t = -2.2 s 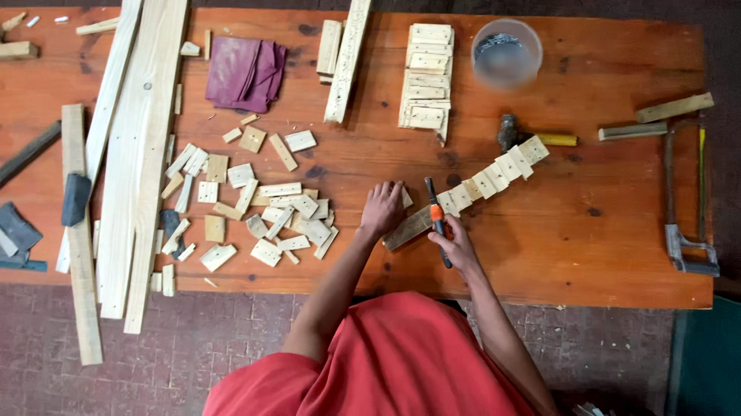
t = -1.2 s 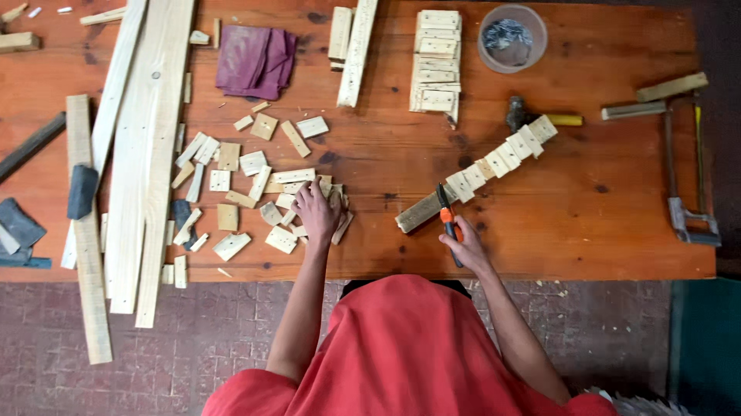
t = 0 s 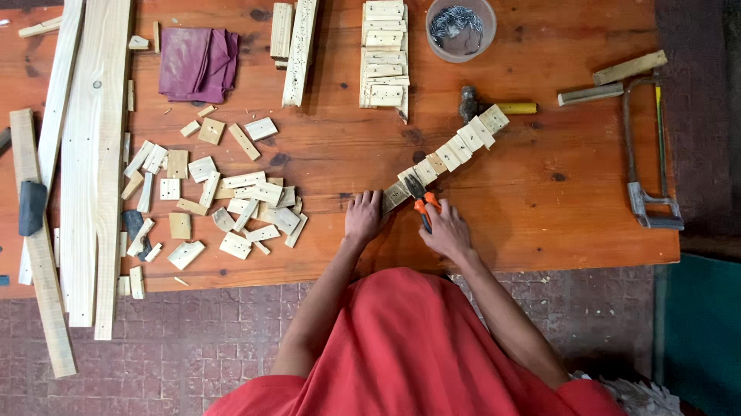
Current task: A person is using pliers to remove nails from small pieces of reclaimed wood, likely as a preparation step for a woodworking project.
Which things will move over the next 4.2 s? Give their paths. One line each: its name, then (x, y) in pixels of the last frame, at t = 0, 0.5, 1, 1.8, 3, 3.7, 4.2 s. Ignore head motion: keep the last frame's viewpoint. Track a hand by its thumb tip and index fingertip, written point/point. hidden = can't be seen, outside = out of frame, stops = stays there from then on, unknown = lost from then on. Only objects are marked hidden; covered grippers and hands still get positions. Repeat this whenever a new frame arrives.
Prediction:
orange and black pliers: (424, 202) (420, 201) (421, 200) (407, 202) (404, 207) (465, 200) (427, 203)
small pale wooden block: (410, 180) (410, 180) (410, 179) (390, 181) (390, 180) (324, 191) (391, 186)
left hand: (389, 217)/(379, 194) (394, 215)/(379, 194) (387, 208)/(379, 198) (385, 156)/(406, 163) (387, 153)/(403, 181) (308, 166)/(334, 193) (401, 179)/(391, 181)
right hand: (423, 230)/(427, 212) (417, 228)/(434, 210) (414, 225)/(436, 205) (404, 229)/(421, 209) (398, 236)/(415, 220) (445, 225)/(463, 208) (417, 228)/(431, 216)

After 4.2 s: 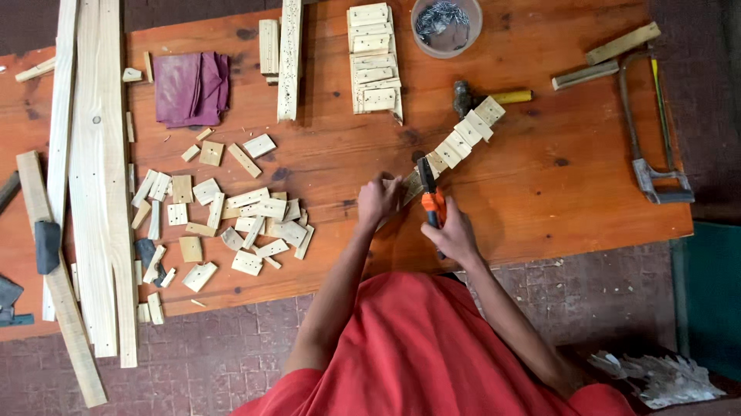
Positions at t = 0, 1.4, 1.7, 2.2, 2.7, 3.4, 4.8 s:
orange and black pliers: (432, 201) (423, 206) (449, 180) (469, 128) (480, 131) (435, 175) (404, 215)
small pale wooden block: (394, 187) (393, 202) (393, 202) hidden hidden (399, 188) (290, 210)
left hand: (403, 179)/(393, 181) (395, 179)/(398, 177) (415, 153)/(417, 154) (432, 66)/(430, 74) (427, 52)/(425, 54) (408, 195)/(391, 173) (327, 222)/(325, 211)
right hand: (424, 228)/(437, 214) (418, 223)/(426, 213) (442, 199)/(448, 192) (464, 142)/(469, 137) (474, 146)/(481, 143) (430, 189)/(434, 183) (394, 234)/(402, 226)

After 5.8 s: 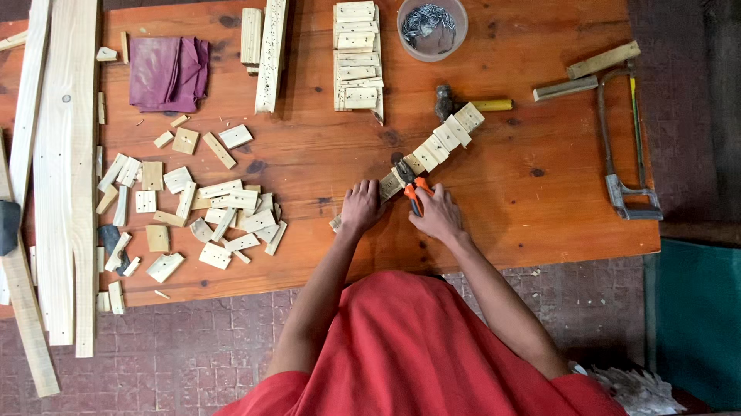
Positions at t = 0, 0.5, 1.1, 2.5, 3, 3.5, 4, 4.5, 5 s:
orange and black pliers: (413, 187) (413, 188) (417, 191) (395, 199) stops
small pale wooden block with holes: (402, 173) (402, 173) (405, 178) (374, 181) stops
left hand: (385, 207)/(375, 183) (386, 208)/(373, 189) (388, 210)/(376, 191) (366, 151)/(395, 175) (362, 155)/(382, 181) (360, 154)/(389, 178) (366, 155)/(386, 176) (361, 155)/(380, 186) (361, 157)/(389, 179)
right hand: (411, 216)/(417, 196) (411, 212)/(430, 192) (416, 217)/(433, 198) (396, 228)/(414, 204) (391, 229)/(403, 218) (393, 229)/(411, 206) (391, 234)/(405, 217) (389, 233)/(404, 218) (386, 228)/(405, 211)

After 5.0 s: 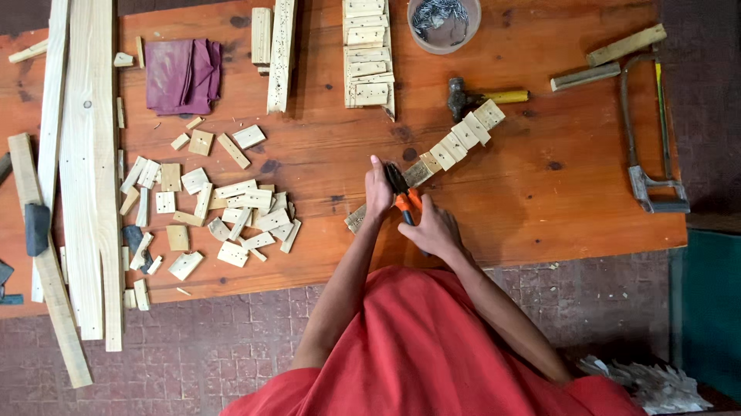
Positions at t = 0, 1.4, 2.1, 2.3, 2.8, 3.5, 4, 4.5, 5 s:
orange and black pliers: (405, 200) (405, 200) (404, 204) (405, 202) (410, 200) (405, 205) (408, 205) (497, 167) (436, 195)
small pale wooden block with holes: (386, 180) (387, 178) (384, 184) (382, 183) (391, 168) (381, 183) (386, 182) (338, 204) (389, 188)
left hand: (373, 156)/(402, 177) (380, 154)/(391, 174) (379, 157)/(397, 180) (374, 155)/(401, 175) (397, 169)/(399, 148) (379, 161)/(396, 186) (379, 155)/(404, 170) (320, 180)/(350, 202) (386, 171)/(387, 178)
right hand: (399, 227)/(419, 209) (405, 224)/(416, 214) (404, 229)/(418, 216) (405, 229)/(421, 208) (401, 216)/(411, 207) (406, 227)/(414, 219) (405, 230)/(417, 217) (476, 186)/(483, 177) (430, 215)/(440, 207)

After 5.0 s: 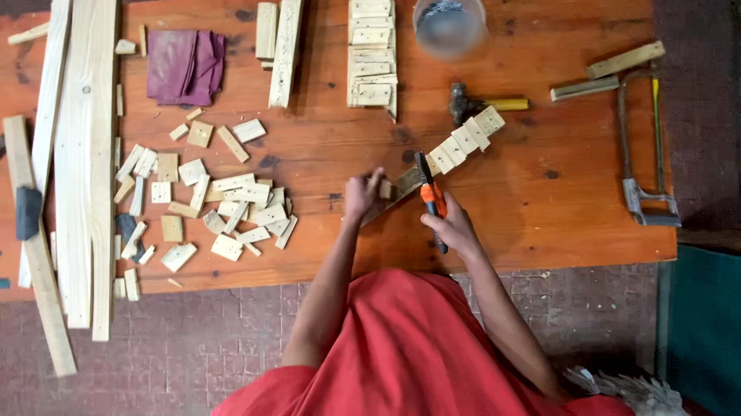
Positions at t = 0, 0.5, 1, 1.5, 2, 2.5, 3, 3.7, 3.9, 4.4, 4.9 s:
orange and black pliers: (431, 196) (396, 209) (365, 217) (377, 219) (413, 192) (465, 150) (476, 150) (446, 185) (436, 186) (425, 188) (422, 188)
long dark wooden strip: (424, 171) (424, 171) (424, 171) (424, 171) (424, 171) (424, 171) (424, 171) (422, 170) (418, 174) (411, 178) (411, 178)
small pale wooden block with holes: (384, 188) (283, 201) (258, 166) stops
small tan wooden block: (433, 165) (433, 165) (433, 165) (433, 165) (433, 165) (433, 165) (433, 165) (433, 165) (433, 165) (433, 165) (417, 173)
left hand: (383, 171)/(384, 178) (275, 187)/(275, 196) (283, 196)/(277, 189) (362, 196)/(362, 191) (400, 170)/(399, 169) (430, 101)/(429, 102) (430, 45)/(435, 40) (409, 201)/(395, 173) (398, 208)/(390, 185) (392, 214)/(383, 191) (397, 212)/(383, 192)
right hand: (424, 217)/(435, 209) (392, 232)/(401, 224) (356, 235)/(363, 231) (371, 234)/(378, 219) (406, 208)/(407, 198) (461, 164)/(455, 160) (472, 164)/(465, 161) (433, 212)/(446, 194) (422, 215)/(436, 196) (423, 217)/(431, 197) (418, 212)/(438, 195)

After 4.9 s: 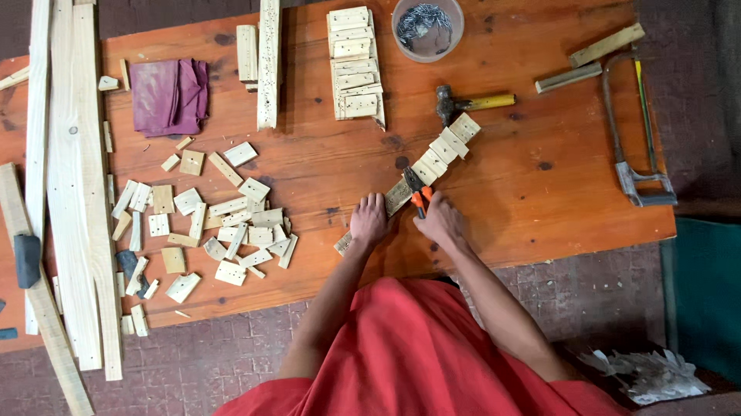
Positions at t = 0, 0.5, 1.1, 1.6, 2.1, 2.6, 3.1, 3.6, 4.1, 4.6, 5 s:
orange and black pliers: (419, 194) (424, 195) (401, 206) (399, 213) (401, 208) (395, 211) (397, 208) (420, 192) (414, 212) (382, 229) (384, 233)
small tan wooden block: (412, 180) (414, 175) (384, 187) (382, 190) (386, 186) (380, 190) (380, 189) (351, 207) (343, 200) (254, 219) (256, 224)
left hand: (396, 221)/(380, 202) (395, 221)/(381, 204) (377, 165)/(396, 189) (378, 168)/(388, 199) (390, 169)/(394, 167) (374, 172)/(388, 193) (372, 172)/(388, 191) (349, 189)/(342, 192) (344, 183)/(355, 189) (269, 206)/(267, 208) (356, 211)/(359, 206)
right hand: (417, 219)/(435, 200) (416, 219)/(432, 199) (399, 233)/(412, 219) (397, 236)/(401, 227) (395, 230)/(406, 219) (387, 233)/(398, 223) (391, 233)/(404, 221) (408, 217)/(427, 206) (410, 235)/(420, 220) (383, 253)/(390, 239) (380, 253)/(380, 240)

